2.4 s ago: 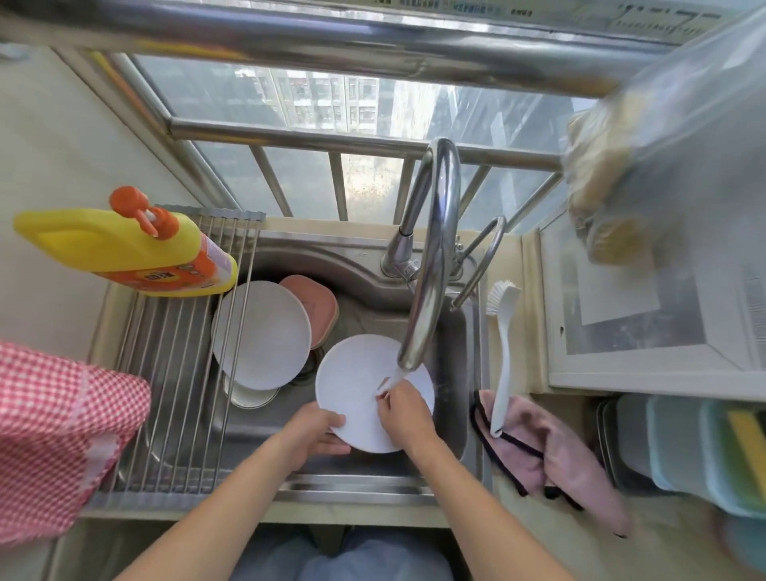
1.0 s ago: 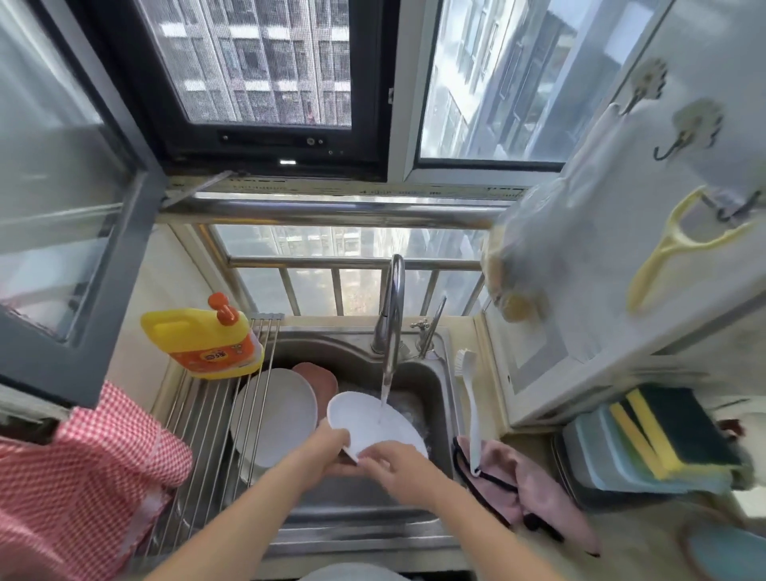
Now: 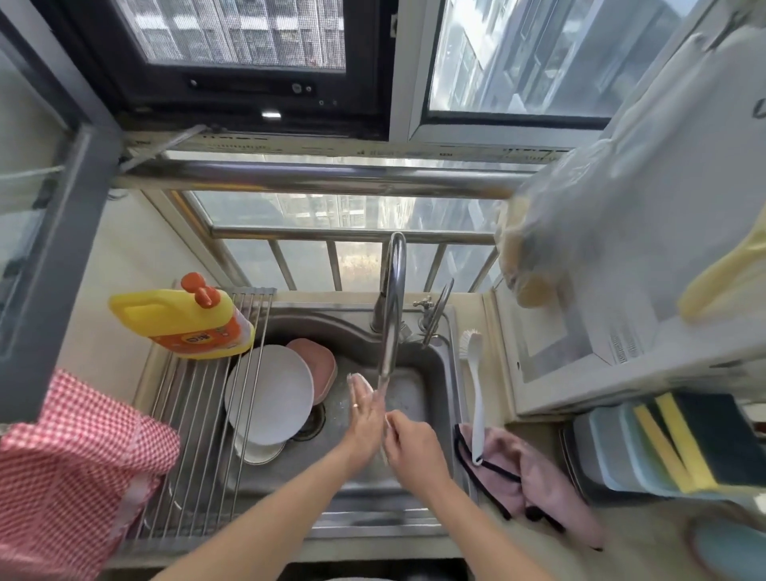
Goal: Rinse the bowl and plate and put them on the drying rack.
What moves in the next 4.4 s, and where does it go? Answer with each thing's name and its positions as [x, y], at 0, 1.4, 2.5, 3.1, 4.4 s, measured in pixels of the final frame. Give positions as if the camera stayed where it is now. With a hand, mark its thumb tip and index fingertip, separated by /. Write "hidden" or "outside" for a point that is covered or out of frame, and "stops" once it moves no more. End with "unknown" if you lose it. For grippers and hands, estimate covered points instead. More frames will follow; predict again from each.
white round plate: [373, 413] [374, 426] [372, 424] [383, 446] [369, 420]
left hand: [368, 388]/[361, 396] [356, 435]/[362, 412] [361, 420]/[344, 401] [330, 414]/[347, 425] [353, 451]/[341, 436]
right hand: [387, 425]/[390, 439] [404, 435]/[399, 435] [368, 463]/[352, 456] [343, 430]/[345, 401] [409, 410]/[407, 407]

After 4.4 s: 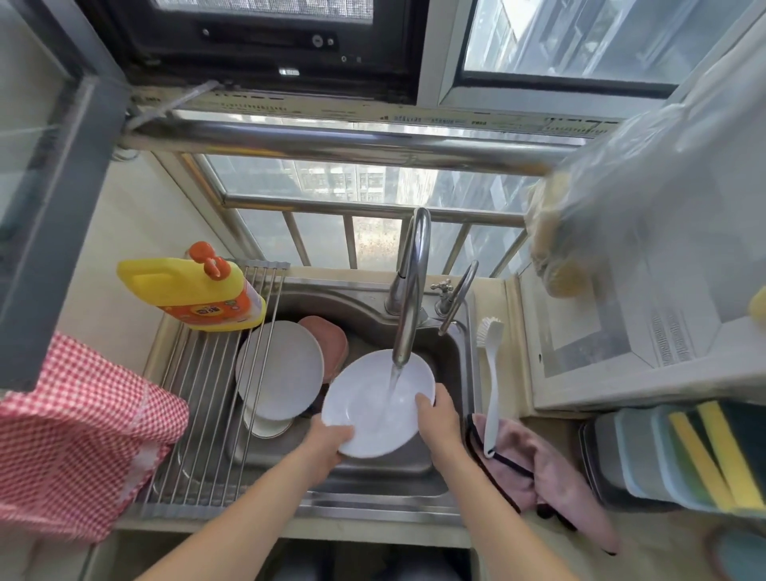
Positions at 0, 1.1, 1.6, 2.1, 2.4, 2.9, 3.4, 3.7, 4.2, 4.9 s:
white round plate: [378, 404] [389, 430] [363, 423] [350, 456] [297, 452] [278, 420] [274, 413] [253, 410] [220, 392] [217, 395]
left hand: [361, 434]/[349, 418] [380, 417]/[389, 409] [350, 442]/[357, 451] [317, 454]/[331, 434] [266, 440]/[273, 428] [229, 412]/[212, 384] [227, 413]/[217, 401] [226, 419]/[211, 383] [232, 433]/[222, 378] [303, 430]/[314, 410]
right hand: [421, 396]/[419, 393] [396, 379]/[399, 357] [414, 432]/[408, 427] [401, 461]/[389, 466] [372, 464]/[365, 465] [318, 425]/[332, 418] [306, 410]/[320, 403] [284, 406]/[291, 399] [243, 389]/[271, 383] [365, 430]/[361, 422]

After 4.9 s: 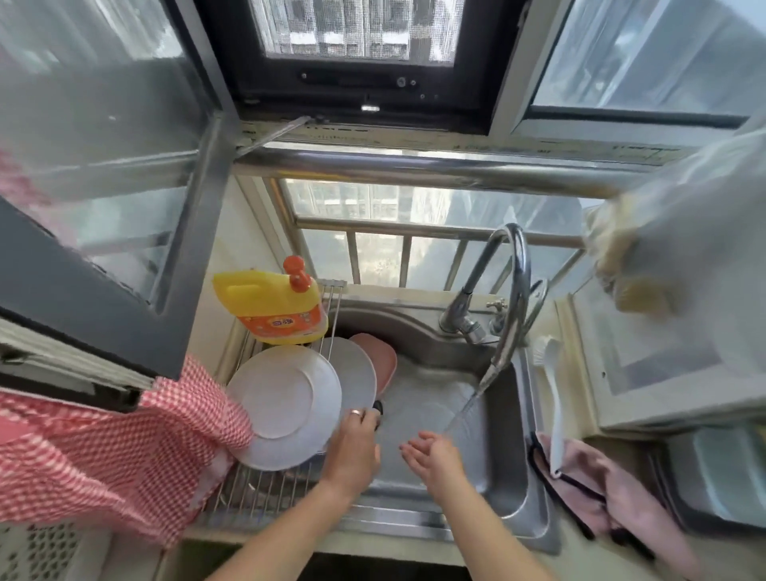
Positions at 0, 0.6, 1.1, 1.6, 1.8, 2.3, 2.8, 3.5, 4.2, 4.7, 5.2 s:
white round plate: [343, 375] [337, 381] [410, 413] [438, 434] [441, 425] [448, 437] [438, 426] [438, 428] [457, 439] [435, 425] [444, 437]
left hand: [370, 443]/[379, 424] [362, 443]/[376, 425] [391, 449]/[383, 437] [398, 449]/[399, 446] [404, 450]/[406, 440] [405, 450]/[408, 423] [400, 433]/[401, 406] [408, 422]/[407, 408] [470, 391]/[446, 369] [447, 429]/[444, 400] [409, 443]/[403, 438]
right hand: [426, 447]/[420, 440] [434, 453]/[433, 458] [446, 422]/[446, 429] [494, 438]/[501, 430] [491, 430]/[498, 415] [488, 432]/[484, 411] [422, 445]/[408, 438] [424, 454]/[420, 442] [459, 427]/[455, 440] [461, 434]/[451, 429] [478, 450]/[478, 451]

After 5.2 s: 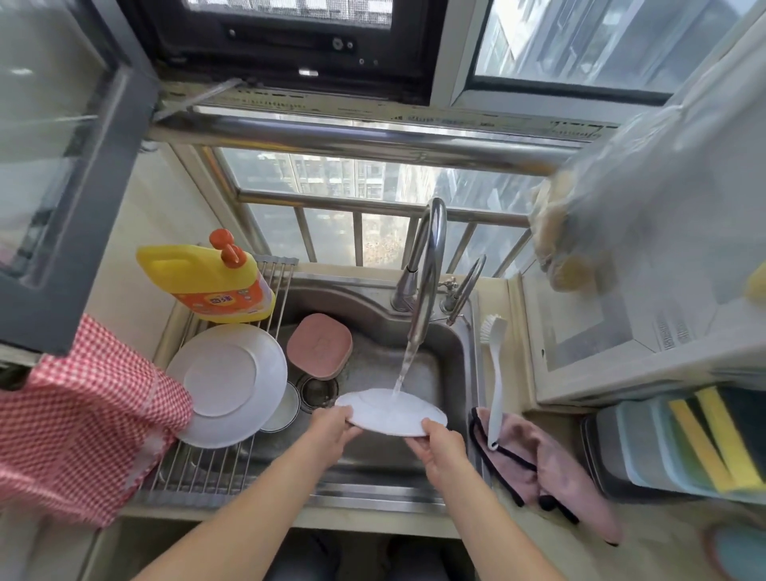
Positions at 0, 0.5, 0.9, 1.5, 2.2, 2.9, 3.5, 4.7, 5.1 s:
white round plate: [390, 412] [408, 432] [389, 419] [400, 427] [385, 398] [377, 408] [369, 439] [260, 387] [232, 383]
left hand: [353, 418]/[349, 414] [375, 427]/[383, 410] [370, 413]/[375, 398] [374, 425]/[378, 408] [354, 405]/[355, 394] [346, 400]/[351, 387] [323, 448]/[329, 438] [231, 414]/[195, 381] [258, 439]/[227, 387]
right hand: [420, 424]/[421, 426] [385, 408]/[381, 386] [384, 410]/[377, 385] [388, 384]/[385, 363] [389, 411]/[395, 394] [423, 406]/[422, 419] [418, 438]/[415, 450] [306, 405]/[305, 399] [269, 398]/[273, 396]

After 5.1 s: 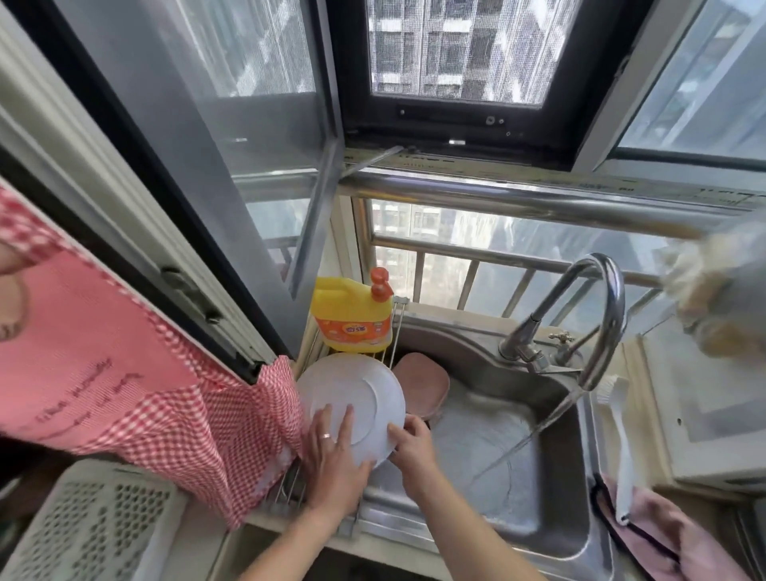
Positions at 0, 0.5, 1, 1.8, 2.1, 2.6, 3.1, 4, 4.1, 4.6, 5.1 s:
small pink square dish: [419, 385] [419, 385] [419, 385] [425, 378] [428, 389] [484, 449] [504, 456] [507, 447] [511, 451] [510, 445] [504, 446]
left hand: [374, 468]/[349, 412] [373, 449]/[350, 399] [433, 441]/[431, 440] [421, 402]/[402, 411] [410, 410]/[402, 421] [458, 480]/[453, 460] [468, 489]/[473, 464] [474, 470]/[485, 455] [475, 473]/[489, 456] [471, 468]/[488, 447] [466, 468]/[479, 444]
right hand: [387, 428]/[389, 427] [394, 423]/[401, 423] [493, 474]/[486, 466] [483, 476]/[478, 481] [488, 486]/[484, 485] [513, 458]/[504, 456] [489, 484]/[473, 484] [491, 479]/[474, 476] [503, 481]/[485, 478] [503, 475]/[494, 473] [504, 466]/[493, 461]

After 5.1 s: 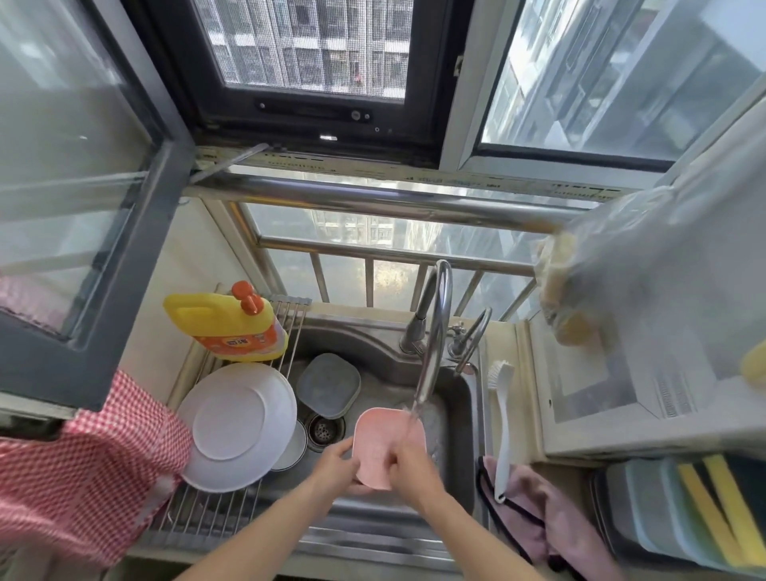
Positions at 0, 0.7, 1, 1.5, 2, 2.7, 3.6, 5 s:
small pink square dish: [389, 447] [394, 442] [406, 473] [401, 467] [395, 461] [383, 456] [389, 449] [385, 455]
left hand: [355, 471]/[372, 444] [387, 438]/[393, 415] [406, 436]/[400, 410] [407, 437]/[403, 409] [389, 445]/[375, 443] [378, 449]/[380, 454] [375, 456]/[378, 449] [371, 467]/[381, 459]
right hand: [396, 462]/[389, 458] [392, 437]/[388, 442] [402, 445]/[400, 461] [400, 451]/[394, 454] [410, 430]/[405, 440] [381, 437]/[394, 410] [401, 437]/[409, 414] [408, 448]/[404, 441]

